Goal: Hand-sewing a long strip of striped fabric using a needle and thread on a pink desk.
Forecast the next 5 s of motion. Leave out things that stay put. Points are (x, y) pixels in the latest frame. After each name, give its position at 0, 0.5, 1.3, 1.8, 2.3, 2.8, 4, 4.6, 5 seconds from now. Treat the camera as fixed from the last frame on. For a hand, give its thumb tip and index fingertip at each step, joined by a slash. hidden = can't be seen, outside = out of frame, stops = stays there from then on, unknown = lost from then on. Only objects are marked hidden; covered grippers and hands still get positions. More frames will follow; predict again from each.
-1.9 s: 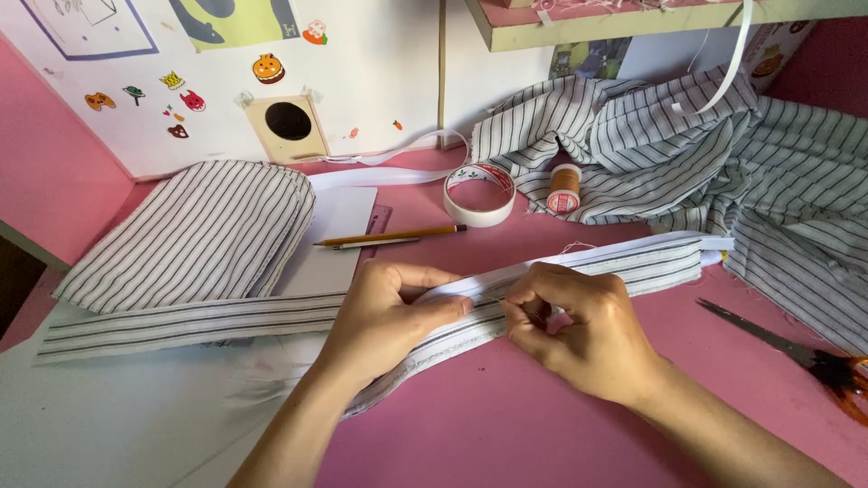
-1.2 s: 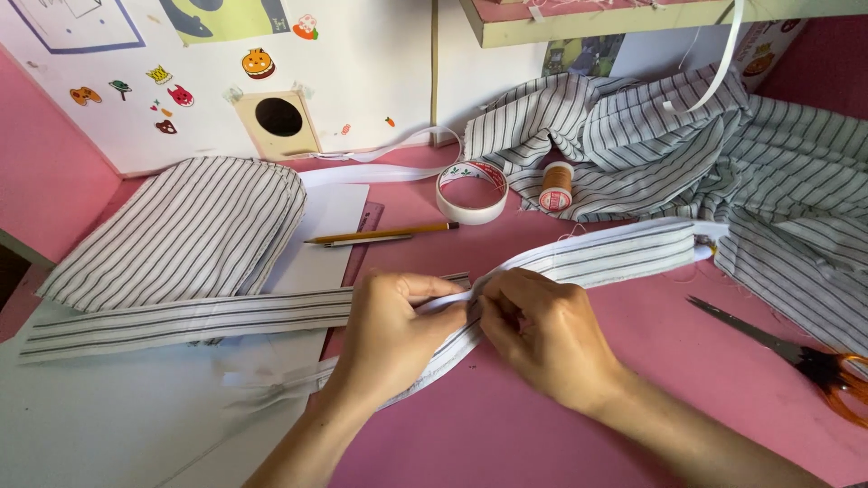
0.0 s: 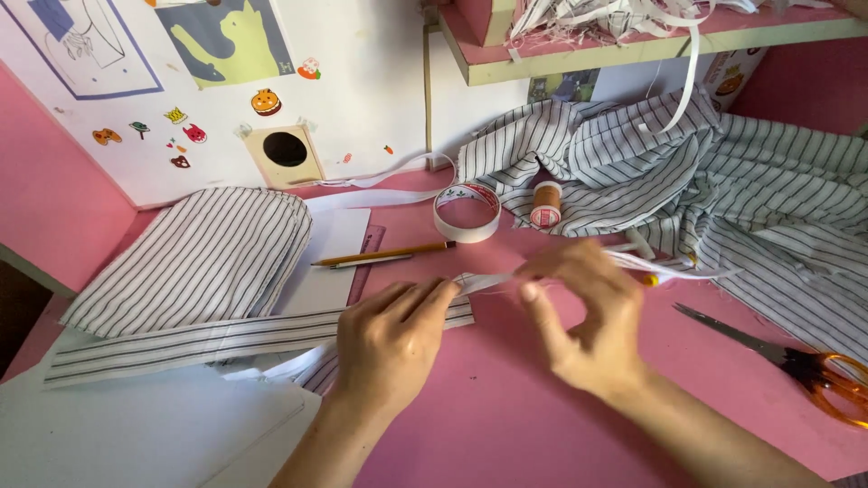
striped fabric strip with white zipper: (472, 283) (493, 336) (499, 377) (491, 368) (477, 337) (482, 339) (482, 323) (473, 324) (469, 327)
sewing needle with thread: (513, 281) (538, 250) (496, 289) (567, 223) (616, 171) (548, 212) (523, 227) (479, 304) (474, 316)
left hand: (433, 282)/(451, 290) (473, 329)/(471, 333) (472, 370)/(483, 346) (465, 361)/(473, 337) (451, 331)/(441, 344) (458, 339)/(463, 326) (447, 319)/(460, 315) (455, 325)/(454, 313) (453, 326)/(447, 312)
right hand: (528, 283)/(515, 283) (549, 244)/(541, 247) (502, 294)/(504, 321) (583, 216)/(573, 225) (631, 180)/(617, 177) (562, 235)/(549, 210) (539, 243)/(530, 238) (497, 314)/(492, 312) (486, 326)/(491, 329)

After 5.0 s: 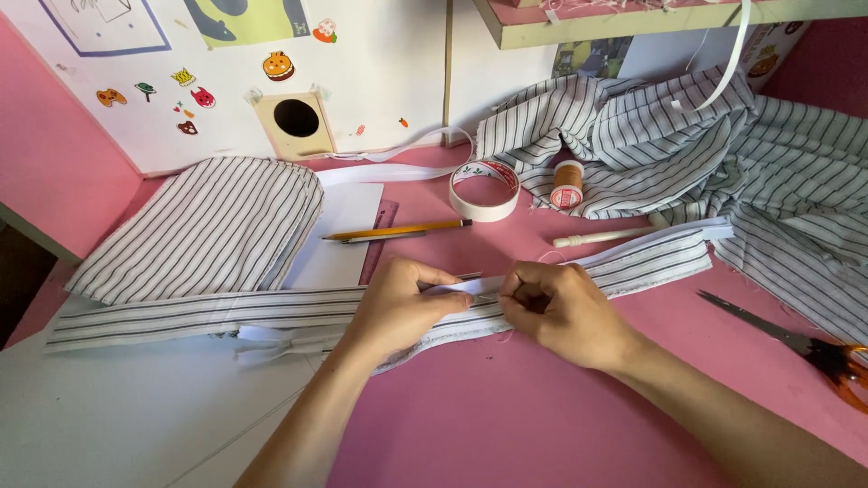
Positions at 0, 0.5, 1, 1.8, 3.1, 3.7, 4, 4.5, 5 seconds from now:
sewing needle with thread: (492, 297) (490, 298) (486, 296) (486, 296) (483, 296) (480, 289) (484, 280) (496, 269) (493, 276)
left hand: (470, 307)/(463, 292) (467, 307)/(465, 295) (467, 301)/(467, 286) (466, 295)/(458, 276) (464, 298)/(458, 278) (462, 288)/(467, 273) (464, 285)/(465, 270) (474, 293)/(475, 271) (486, 295)/(482, 275)
right hand: (504, 308)/(509, 310) (502, 306)/(508, 310) (497, 305)/(500, 312) (500, 305)/(501, 307) (500, 305)/(500, 310) (498, 291)/(489, 287) (500, 281)/(495, 276) (507, 264)/(506, 270) (501, 271)/(498, 278)

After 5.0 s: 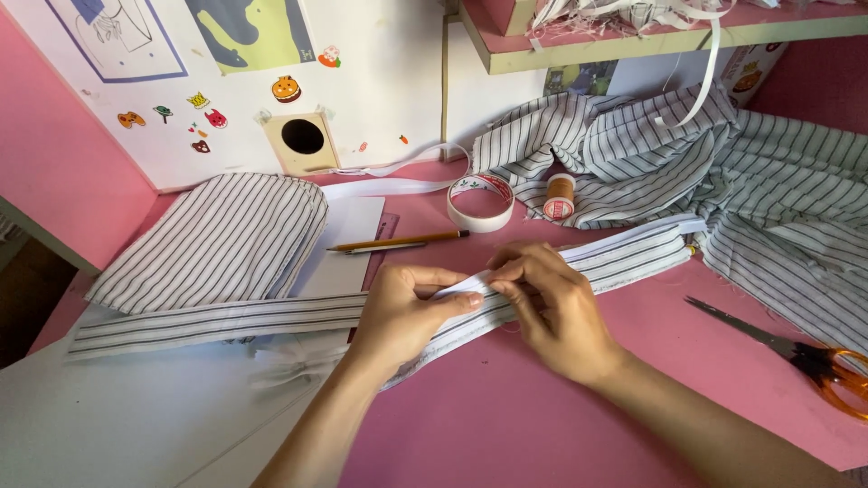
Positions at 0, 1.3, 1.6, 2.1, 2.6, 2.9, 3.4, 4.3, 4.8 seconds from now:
striped fabric strip with white zipper: (488, 304) (505, 285) (505, 288) (496, 290) (501, 287) (499, 287) (490, 305) (480, 327) (471, 280)
sewing needle with thread: (487, 282) (499, 282) (497, 284) (496, 289) (501, 284) (499, 284) (486, 291) (480, 301) (679, 183)
left hand: (482, 300)/(478, 281) (484, 284)/(485, 292) (482, 281)/(487, 292) (472, 290)/(484, 293) (477, 287)/(483, 292) (478, 289)/(479, 294) (466, 313)/(482, 308) (477, 305)/(481, 317) (439, 275)/(437, 299)
right hand: (495, 277)/(491, 283) (529, 273)/(517, 280) (525, 278)/(517, 287) (512, 288)/(504, 291) (520, 282)/(511, 286) (516, 282)/(510, 288) (496, 293)/(495, 300) (493, 302)/(487, 298) (695, 172)/(695, 191)

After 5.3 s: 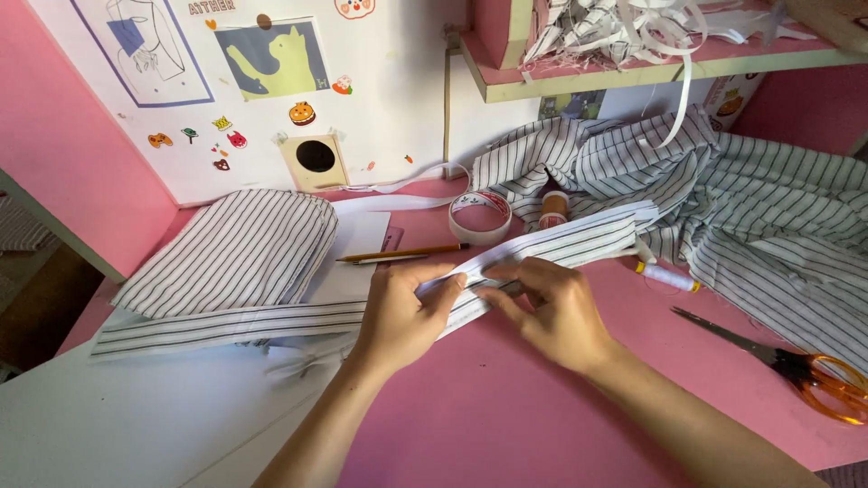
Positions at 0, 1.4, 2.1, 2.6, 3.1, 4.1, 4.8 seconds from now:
striped fabric strip with white zipper: (472, 287) (474, 304) (482, 301) (482, 301) (475, 307) (468, 257) (489, 269)
sewing needle with thread: (477, 279) (482, 287) (489, 290) (487, 292) (478, 297) (469, 282) (487, 284)
left hand: (461, 276)/(464, 282) (471, 296)/(477, 287) (467, 293)/(475, 282) (464, 298)/(472, 285) (460, 309)/(479, 305) (439, 272)/(454, 266) (464, 281)/(481, 272)
right hand: (481, 295)/(486, 277) (498, 290)/(491, 288) (501, 301)/(500, 304) (499, 304)/(499, 308) (485, 310)/(488, 313) (485, 289)/(474, 287) (486, 281)/(477, 283)

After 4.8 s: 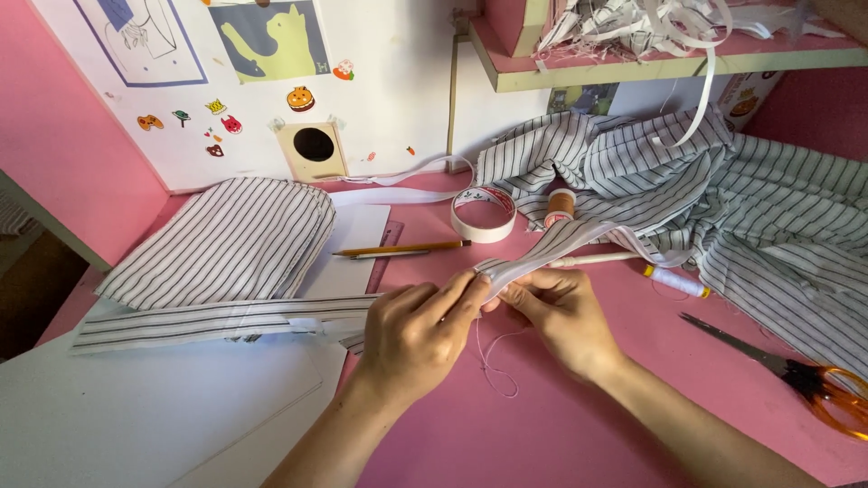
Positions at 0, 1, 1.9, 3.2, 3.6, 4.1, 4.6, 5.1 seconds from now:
striped fabric strip with white zipper: (498, 274) (487, 278) (504, 346) (493, 357) (484, 326) (475, 329) stops
sewing needle with thread: (494, 289) hidden (593, 203) (604, 203) (553, 221) (478, 308) stops
left hand: (471, 286)/(490, 278) (445, 276)/(466, 277) (478, 348)/(490, 325) (471, 347)/(477, 337) (462, 333)/(455, 315) (466, 326)/(455, 310) stops
right hand: (493, 285)/(483, 288) (536, 269)/(541, 237) (599, 202)/(593, 203) (617, 213)/(606, 207) (566, 233)/(546, 230) (489, 310)/(487, 312) stops

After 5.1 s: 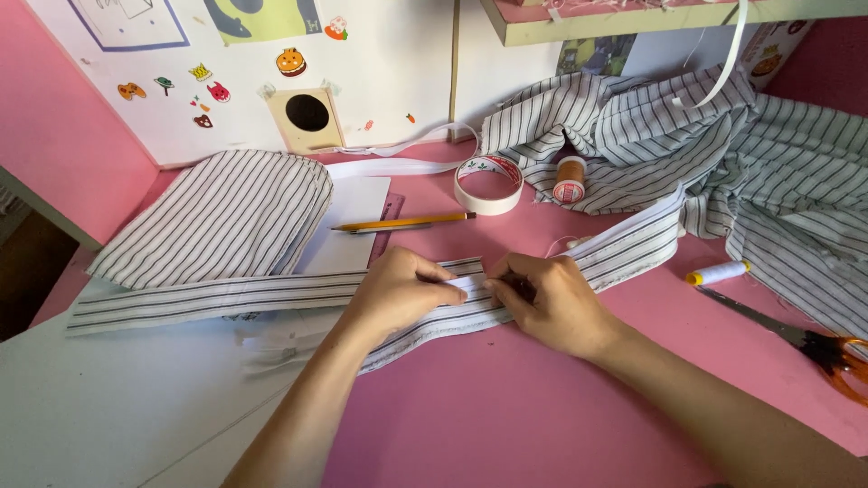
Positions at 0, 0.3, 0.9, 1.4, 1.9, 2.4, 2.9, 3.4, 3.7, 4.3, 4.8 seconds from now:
striped fabric strip with white zipper: (477, 302) (476, 304) (479, 285) (477, 278) (483, 275) (484, 277) (489, 280) (495, 273) (498, 275) (525, 266) (518, 269)
sewing needle with thread: (481, 283) (479, 288) (478, 275) (478, 268) (488, 265) (492, 262) (488, 263) (501, 247) (500, 255) (527, 239) (515, 254)
left hand: (470, 301)/(458, 283) (466, 303)/(458, 290) (463, 281)/(467, 266) (461, 273)/(461, 259) (471, 268)/(473, 252) (464, 271)/(463, 258) (481, 269)/(482, 257) (482, 267)/(480, 254) (484, 265)/(477, 253) (491, 268)/(502, 280) (493, 264)/(497, 278)
right hand: (492, 286)/(493, 290) (488, 291)/(490, 294) (485, 274)/(486, 271) (495, 268)/(489, 272) (499, 260)/(491, 259) (503, 259)/(495, 262) (496, 260)/(495, 264) (512, 247)/(501, 247) (508, 254)/(499, 252) (532, 243)/(542, 216) (521, 251)/(515, 245)

